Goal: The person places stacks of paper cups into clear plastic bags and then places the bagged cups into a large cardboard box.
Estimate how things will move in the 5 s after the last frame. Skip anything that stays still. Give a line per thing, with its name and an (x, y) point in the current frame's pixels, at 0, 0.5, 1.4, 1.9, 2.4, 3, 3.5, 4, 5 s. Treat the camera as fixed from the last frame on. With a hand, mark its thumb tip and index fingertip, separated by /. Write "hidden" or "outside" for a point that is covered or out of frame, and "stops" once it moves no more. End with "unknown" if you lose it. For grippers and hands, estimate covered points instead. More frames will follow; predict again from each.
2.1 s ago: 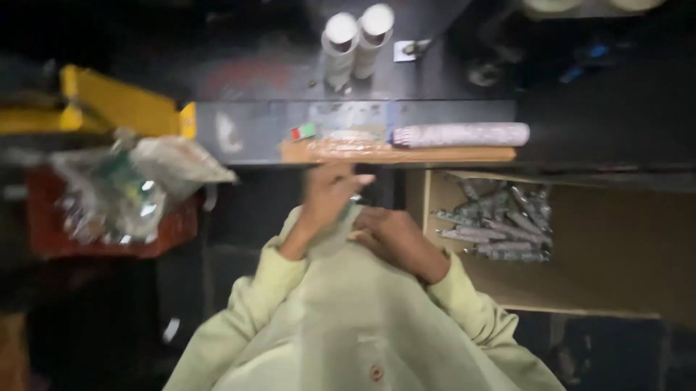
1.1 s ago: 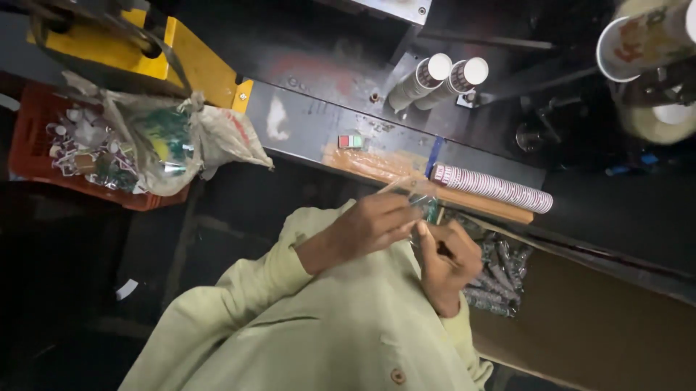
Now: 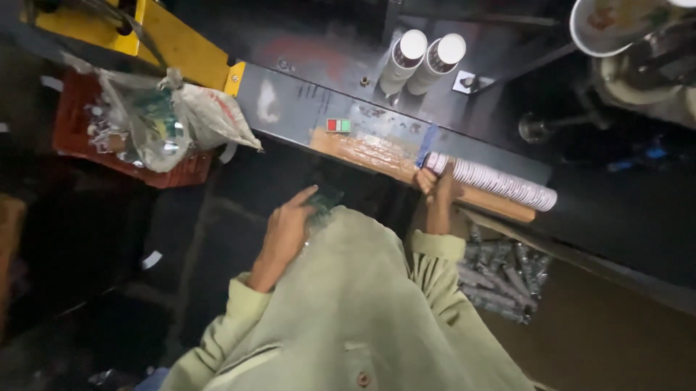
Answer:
stack of paper cups: (492, 180) (534, 195) (257, 285) (268, 279) (295, 239) (282, 281) (205, 285) (205, 251) (275, 272)
clear plastic bag: (323, 206) (342, 197) (276, 239) (292, 259) (307, 242) (299, 252) (224, 270) (245, 276) (288, 258)
left hand: (301, 221)/(316, 208) (313, 213)/(335, 194) (272, 274)/(294, 257) (256, 281)/(278, 257) (328, 289)/(324, 288) (286, 277)/(299, 274) (216, 275)/(218, 259) (240, 285)/(244, 269) (279, 262)/(283, 260)
right hand: (452, 159)/(437, 170) (469, 185)/(521, 199) (269, 304)/(259, 278) (293, 269)/(293, 266) (306, 275)/(305, 273) (305, 264)/(300, 261) (242, 270)/(246, 265) (263, 283)/(275, 252) (300, 262)/(309, 255)

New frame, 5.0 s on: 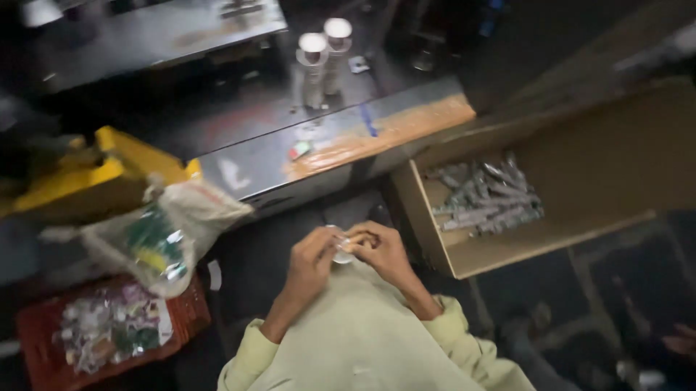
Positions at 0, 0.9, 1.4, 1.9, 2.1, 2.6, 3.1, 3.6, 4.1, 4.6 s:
stack of paper cups: (340, 248) (491, 218) hidden hidden hidden hidden hidden hidden hidden hidden
clear plastic bag: (340, 244) (491, 216) hidden hidden hidden hidden hidden hidden hidden hidden
left hand: (336, 247)/(339, 242) (377, 161)/(378, 159) (347, 150)/(349, 150) (378, 137)/(377, 135) (386, 136)/(384, 134) (395, 141)/(393, 139) (398, 145)/(398, 141) (394, 148)/(394, 145) (365, 157)/(363, 153) (338, 59)/(324, 27)
right hand: (350, 246)/(352, 235) (509, 207)/(507, 206) (412, 154)/(407, 147) (421, 148)/(413, 143) (420, 146)/(414, 142) (422, 150)/(416, 146) (419, 151)/(412, 147) outside outside unknown

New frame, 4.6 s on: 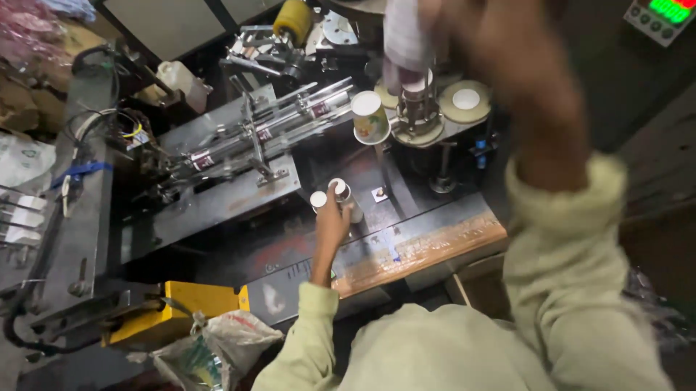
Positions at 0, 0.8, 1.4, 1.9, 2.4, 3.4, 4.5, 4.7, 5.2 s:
stack of paper cups: (347, 201) (353, 252) (412, 253) (377, 263) (368, 246) (362, 213) stops
stack of paper cups: (419, 109) (418, 205) (469, 227) (446, 227) (447, 229) (455, 222) (445, 230) stops
clear plastic bag: hidden hidden hidden hidden hidden hidden (153, 350) (215, 306) (348, 294)
bunch of clear plastic bags: hidden hidden hidden hidden hidden hidden (125, 374) outside (227, 350)
left hand: (349, 206)/(336, 184) (322, 278)/(313, 261) (377, 265)/(374, 274) (400, 260)/(389, 247) (370, 260)/(359, 238) outside/(297, 390) (152, 379)/(140, 360) outside (253, 342)/(264, 346)

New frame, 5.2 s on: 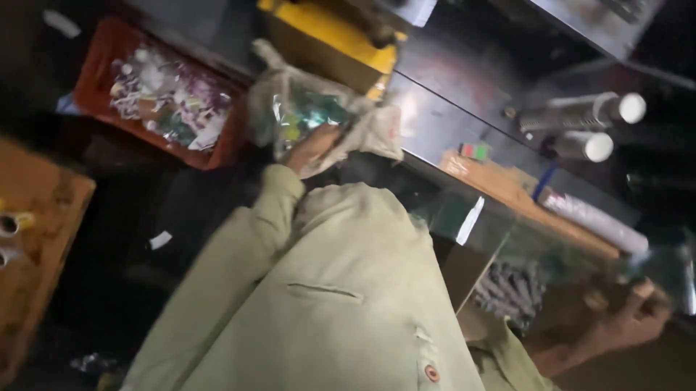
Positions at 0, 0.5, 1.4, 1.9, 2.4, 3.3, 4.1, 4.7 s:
stack of paper cups: (594, 222) (594, 222) (594, 222) (594, 222) (594, 222) (594, 222) (591, 222) (601, 256)
clear plastic bag: (565, 248) (544, 206) (453, 208) (499, 263) (523, 235) (511, 233) (426, 198) (500, 210)
bunch of clear plastic bags: (310, 112) (339, 131) stops
left hand: (339, 129)/(340, 139) (358, 170)/(359, 157) (338, 122)/(328, 111) (492, 256)/(499, 237) (496, 271)/(506, 267) (501, 230)/(512, 225) (410, 205)/(421, 193) (481, 237)/(503, 216)
right hand: (639, 288)/(637, 280) (540, 225)/(550, 214) (560, 270)/(552, 273) (490, 254)/(495, 266) (538, 256)/(550, 248) (514, 231)/(528, 228) (576, 203)/(569, 201) (518, 248)/(552, 244)

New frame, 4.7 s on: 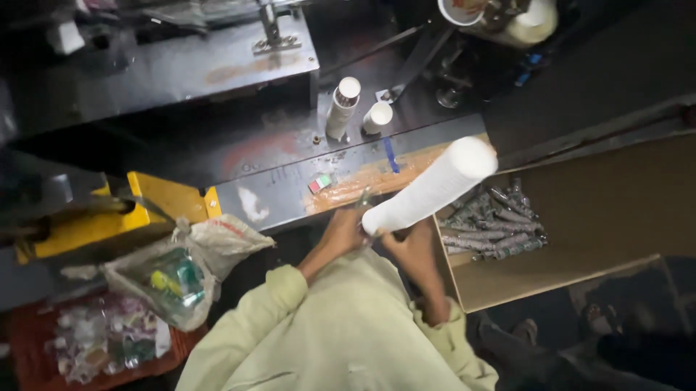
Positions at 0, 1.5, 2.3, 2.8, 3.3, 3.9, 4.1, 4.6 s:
stack of paper cups: (430, 187) (375, 306) (505, 323) (504, 328) (485, 322) (487, 315) (472, 320) (468, 322)
clear plastic bag: (363, 209) (361, 263) (463, 295) (464, 309) (463, 310) (469, 309) (460, 312) (460, 316)
left hand: (369, 238)/(370, 210) (361, 304)/(374, 267) (487, 320)/(487, 320) (524, 346)/(532, 337) (540, 356)/(548, 337) (524, 343)/(523, 332) (515, 336)/(518, 328) (517, 345)/(526, 340)
right hand: (386, 229)/(407, 203) (382, 305)/(379, 301) (556, 349)/(545, 327) (514, 344)/(507, 337) (534, 337)/(518, 319) (510, 345)/(508, 339) (508, 335)/(517, 331) (516, 345)/(520, 331)

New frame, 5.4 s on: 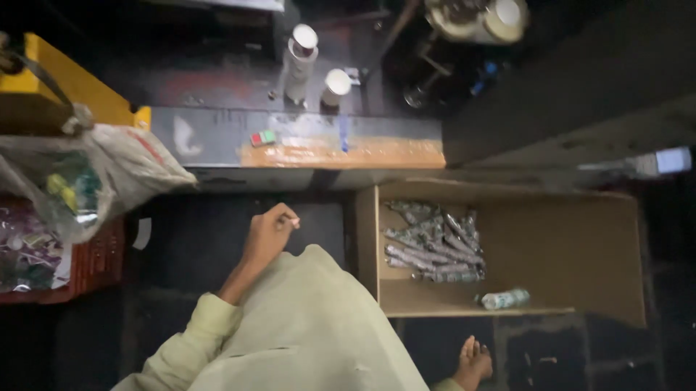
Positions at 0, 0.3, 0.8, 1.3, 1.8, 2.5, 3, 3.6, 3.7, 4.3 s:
stack of paper cups: (335, 88) (335, 88) (355, 91) (437, 144) hidden hidden hidden hidden hidden hidden
stack of paper cups: (299, 64) (299, 64) (279, 119) (385, 154) (418, 157) (412, 149) (412, 143) (411, 140) (410, 139) (419, 135)
short stack of paper cups: hidden hidden hidden hidden hidden (363, 159) (340, 104) stops
pink printed paper cup: hidden hidden hidden hidden hidden hidden (369, 150) (317, 159) (323, 162) (361, 106)
left hand: (295, 218)/(296, 216) (304, 112)/(303, 88) (250, 123)/(236, 120) (343, 152)/(338, 140) (372, 166)/(366, 153) (370, 163)/(360, 150) (348, 114)/(340, 101) (314, 164)/(315, 166) (315, 167)/(317, 171) (324, 163)/(325, 164)
right hand: (488, 346)/(484, 334) (403, 190)/(408, 179) (345, 97)/(357, 84) (436, 146)/(427, 151) (385, 164)/(378, 141) (376, 163)/(373, 139) (374, 162)/(371, 139) (378, 164)/(374, 133) (375, 164)/(370, 136) (358, 125)/(353, 114)

